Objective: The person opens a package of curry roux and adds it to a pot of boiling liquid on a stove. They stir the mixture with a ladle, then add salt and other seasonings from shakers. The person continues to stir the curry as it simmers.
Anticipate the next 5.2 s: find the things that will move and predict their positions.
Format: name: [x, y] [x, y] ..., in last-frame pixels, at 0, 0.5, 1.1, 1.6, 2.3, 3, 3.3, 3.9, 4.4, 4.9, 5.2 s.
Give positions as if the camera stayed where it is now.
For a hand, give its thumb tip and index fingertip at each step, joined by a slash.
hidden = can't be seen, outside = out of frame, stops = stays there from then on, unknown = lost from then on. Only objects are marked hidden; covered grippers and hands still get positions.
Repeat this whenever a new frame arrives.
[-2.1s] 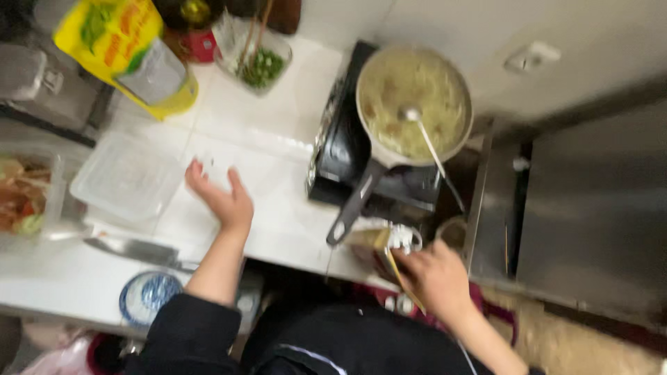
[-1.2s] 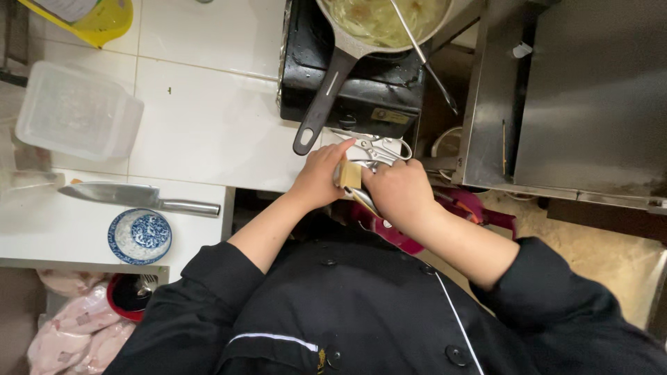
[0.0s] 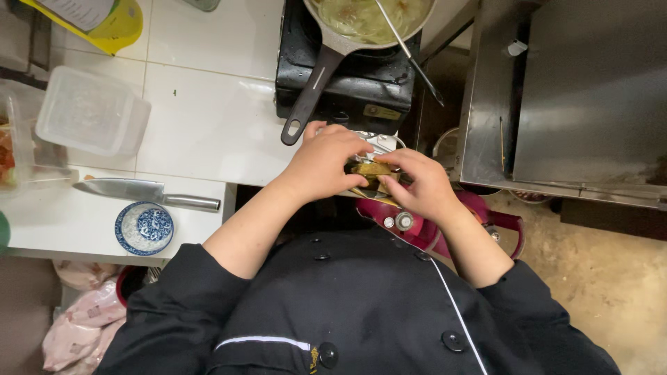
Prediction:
brown curry roux block: [369, 169] [367, 163] [366, 158] [364, 157] [357, 157] [356, 158] [356, 156] [362, 155] [361, 157] [344, 152] [344, 147]
small brown curry roux chunk: hidden hidden hidden hidden [389, 139] outside hidden hidden hidden hidden hidden
left hand: [363, 183]/[366, 156] [359, 176]/[367, 157] [359, 164]/[364, 152] [358, 163]/[361, 153] [355, 166]/[357, 148] [351, 165]/[354, 149] [350, 164]/[355, 147] [352, 159]/[352, 151] [354, 160]/[359, 150] [339, 158]/[343, 142] [341, 153]/[345, 135]
right hand: [384, 180]/[379, 158] [370, 177]/[374, 158] [372, 167]/[374, 153] [370, 167]/[373, 153] [387, 146]/[383, 132] outside [367, 166]/[373, 146] [358, 167]/[362, 148] [358, 166]/[362, 150] [365, 186]/[355, 142] [363, 190]/[372, 135]

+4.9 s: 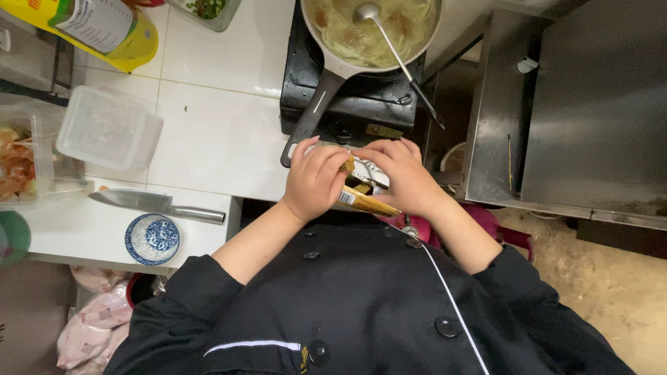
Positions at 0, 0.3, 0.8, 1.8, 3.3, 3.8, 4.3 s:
yellow curry roux box: [367, 201] [366, 194] [361, 194] [365, 188] [349, 110] stops
brown curry roux block: [348, 166] [348, 161] [363, 21] [353, 51] hidden hidden hidden
left hand: [343, 171]/[346, 156] [345, 166]/[348, 149] [366, 33]/[358, 16] [343, 199]/[339, 195] outside/[59, 365] outside outside
right hand: [368, 199]/[358, 156] [366, 202]/[375, 150] [360, 212]/[370, 150] [383, 180]/[390, 140] [158, 250]/[126, 293] [15, 355]/[26, 371] outside

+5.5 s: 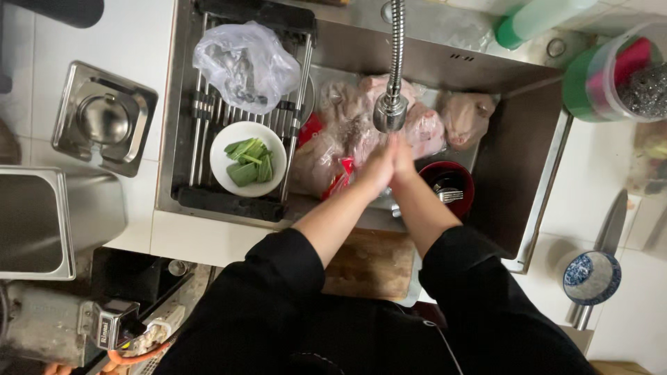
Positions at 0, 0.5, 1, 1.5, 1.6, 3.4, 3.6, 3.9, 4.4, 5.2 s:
left hand: [386, 136]/[387, 137] [366, 139]/[367, 140] [343, 117]/[355, 123] [323, 114]/[334, 122] [356, 126]/[352, 123] [496, 67]/[515, 60] [443, 144]/[440, 122] [433, 141]/[428, 147] [408, 131]/[410, 139] [403, 127]/[392, 128]
right hand: [389, 133]/[378, 129] [371, 145]/[363, 146] [361, 153]/[364, 152] [350, 157]/[338, 155] [379, 141]/[342, 145] [548, 63]/[535, 38] [456, 129]/[435, 115] [437, 137]/[404, 135] [409, 139]/[390, 138] [389, 115]/[376, 104]

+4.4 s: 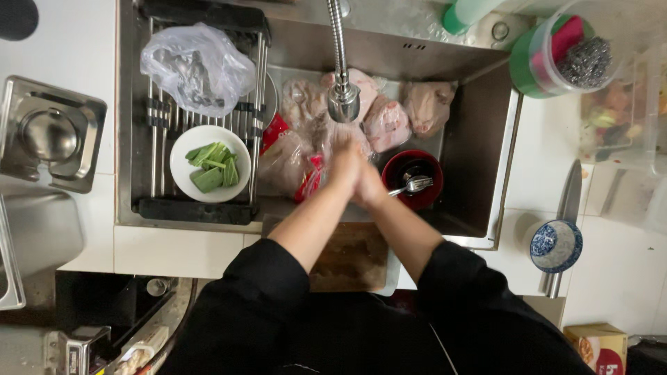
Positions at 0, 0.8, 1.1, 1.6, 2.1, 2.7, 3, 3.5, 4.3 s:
left hand: [359, 139]/[362, 147] [351, 134]/[342, 136] [323, 111]/[328, 110] [344, 134]/[338, 122] [335, 138]/[333, 128] [333, 132]/[328, 134] [333, 135]/[331, 126] [357, 147]/[359, 153] [331, 124]/[344, 129]
right hand: [358, 146]/[341, 145] [338, 122]/[326, 112] [323, 134]/[325, 127] [376, 118]/[318, 126] [375, 134]/[336, 140] [348, 153]/[353, 155] [356, 144]/[347, 138] [354, 133]/[345, 131] [342, 156]/[343, 137]

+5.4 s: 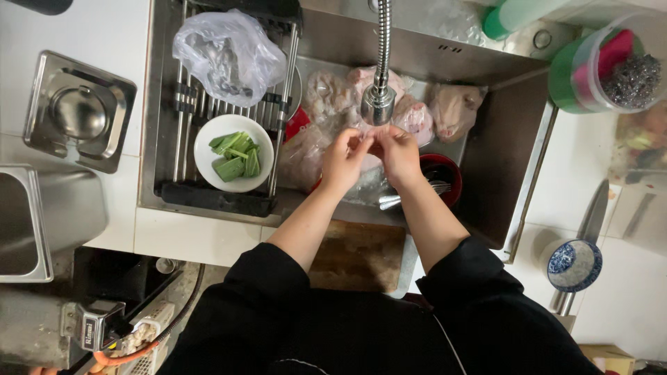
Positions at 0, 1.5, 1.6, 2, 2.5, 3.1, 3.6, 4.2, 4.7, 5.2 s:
left hand: [367, 140]/[360, 135] outside outside [433, 145]/[422, 117] [408, 186]/[402, 174] [371, 139]/[367, 136] [358, 139]/[360, 136] [367, 144]/[362, 140] [389, 164]/[383, 162] [401, 172]/[396, 165]

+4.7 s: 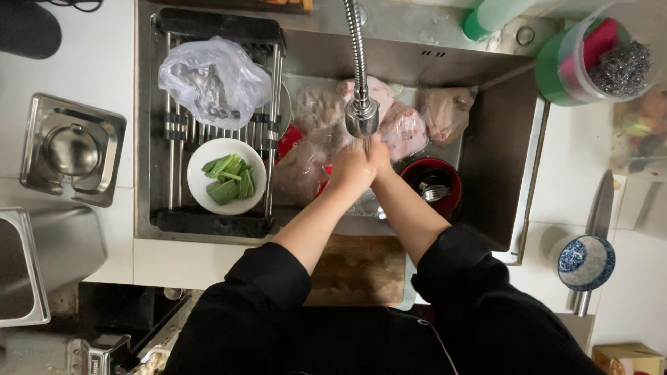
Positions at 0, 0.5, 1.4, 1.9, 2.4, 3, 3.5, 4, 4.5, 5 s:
left hand: [374, 145]/[368, 145] [387, 152]/[382, 147] [340, 114]/[356, 119] [344, 137]/[346, 146] [364, 135]/[359, 131] [342, 154]/[331, 135] [330, 170]/[337, 160] outside unknown
right hand: [367, 130]/[355, 127] [388, 110]/[360, 111] [346, 134]/[343, 131] [340, 141]/[343, 130] [370, 156]/[373, 155] outside outside [442, 233]/[440, 196] unknown

